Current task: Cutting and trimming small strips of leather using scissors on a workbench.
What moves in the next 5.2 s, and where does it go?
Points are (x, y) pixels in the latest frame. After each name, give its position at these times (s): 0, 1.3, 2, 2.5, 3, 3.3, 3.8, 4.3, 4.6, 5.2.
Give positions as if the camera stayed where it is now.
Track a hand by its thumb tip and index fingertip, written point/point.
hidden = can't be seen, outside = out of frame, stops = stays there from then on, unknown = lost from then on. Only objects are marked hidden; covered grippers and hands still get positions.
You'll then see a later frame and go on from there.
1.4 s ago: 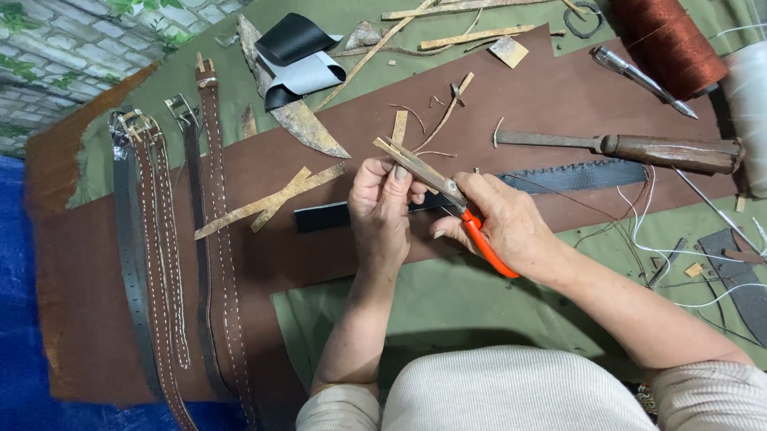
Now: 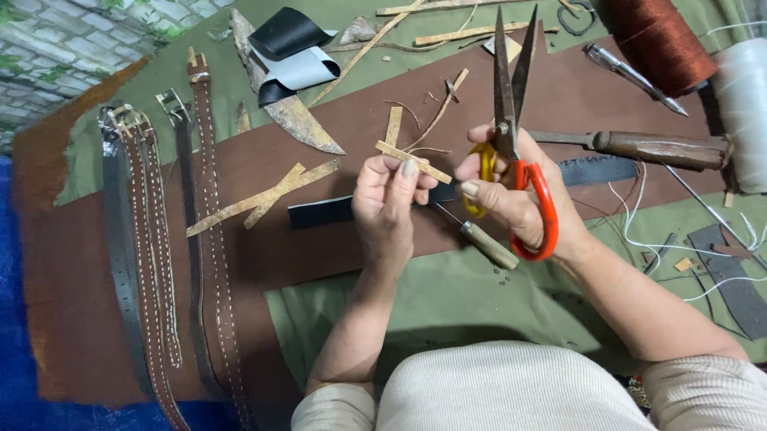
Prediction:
scissors with orange and yellow handles: (507, 141) (490, 154) (697, 111) (630, 125) (590, 132) (575, 132) (563, 129) (551, 133) (504, 153) (522, 154)
narrow short tan leather strip: (413, 162) (404, 181) (359, 149) hidden hidden hidden hidden hidden hidden hidden
wide short tan leather strip: (393, 127) (393, 127) (393, 127) (393, 127) (368, 126) (363, 128) (366, 118) (343, 107) (336, 108) (243, 134)
left hand: (409, 163)/(409, 163) (406, 178)/(415, 171) (361, 151)/(360, 148) (390, 132)/(386, 131) (367, 125)/(363, 122) (355, 128)/(356, 121) (379, 134)/(364, 131) (353, 116)/(351, 113) (371, 99)/(358, 83) (315, 120)/(297, 96)
right hand: (464, 188)/(473, 133) (468, 188)/(467, 153) (621, 147)/(634, 103) (568, 162)/(584, 117) (545, 169)/(557, 128) (533, 171)/(543, 129) (527, 165)/(537, 129) (517, 169)/(525, 133) (489, 197)/(482, 144) (503, 196)/(511, 154)

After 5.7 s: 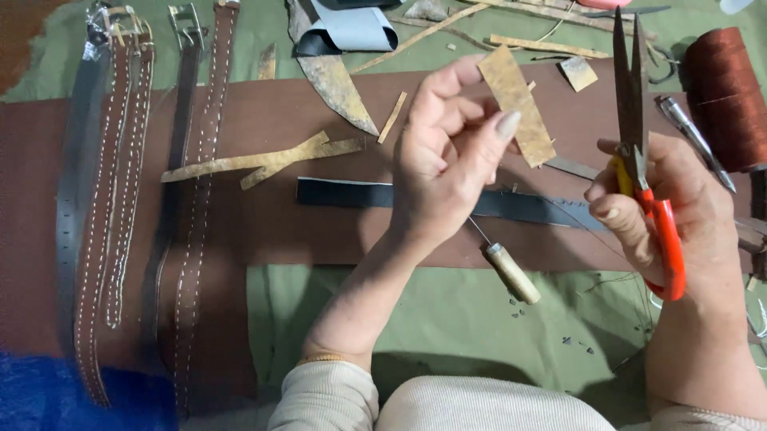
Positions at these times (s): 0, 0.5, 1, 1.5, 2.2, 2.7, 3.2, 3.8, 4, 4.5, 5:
scissors with orange and yellow handles: (634, 165) (725, 152) (695, 167) (653, 187) (632, 196) (624, 194) (685, 161) (643, 164) (607, 174) (592, 181) (702, 222)
wide short tan leather strip: (518, 105) (562, 142) (584, 175) (538, 153) (529, 141) (528, 141) (569, 173) (570, 156) (519, 119) (509, 114) (452, 99)
left hand: (509, 120)/(489, 70) (554, 151)/(544, 101) (572, 178)/(568, 120) (527, 160)/(511, 101) (525, 147)/(501, 64) (521, 144)/(507, 70) (564, 177)/(561, 115) (563, 175)/(568, 100) (517, 136)/(496, 59) (498, 126)/(483, 51) (442, 106)/(444, 98)
right hand: (598, 202)/(608, 149) (637, 186)/(662, 144) (620, 204)/(638, 157) (588, 215)/(601, 176) (576, 226)/(590, 185) (572, 226)/(586, 185) (598, 201)/(627, 157) (575, 202)/(596, 162) (561, 205)/(567, 169) (548, 212)/(551, 175) (623, 247)/(642, 195)

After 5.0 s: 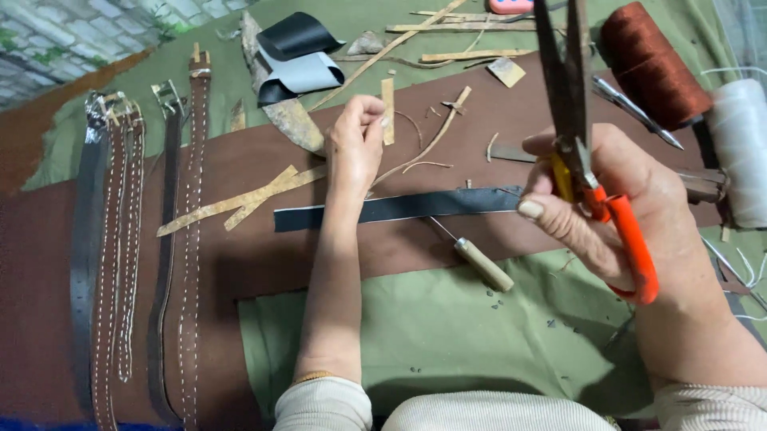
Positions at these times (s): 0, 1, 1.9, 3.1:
scissors with orange and yellow handles: (579, 165) outside outside (736, 191)
wide short tan leather strip: (388, 111) (400, 89) (395, 102) (395, 102)
left hand: (382, 120)/(382, 112) (409, 99)/(401, 103) (429, 161)/(426, 164) (274, 43)/(229, 22)
right hand: (522, 203)/(528, 153) (686, 204)/(715, 119) (700, 231)/(735, 137) (659, 230)/(676, 144)

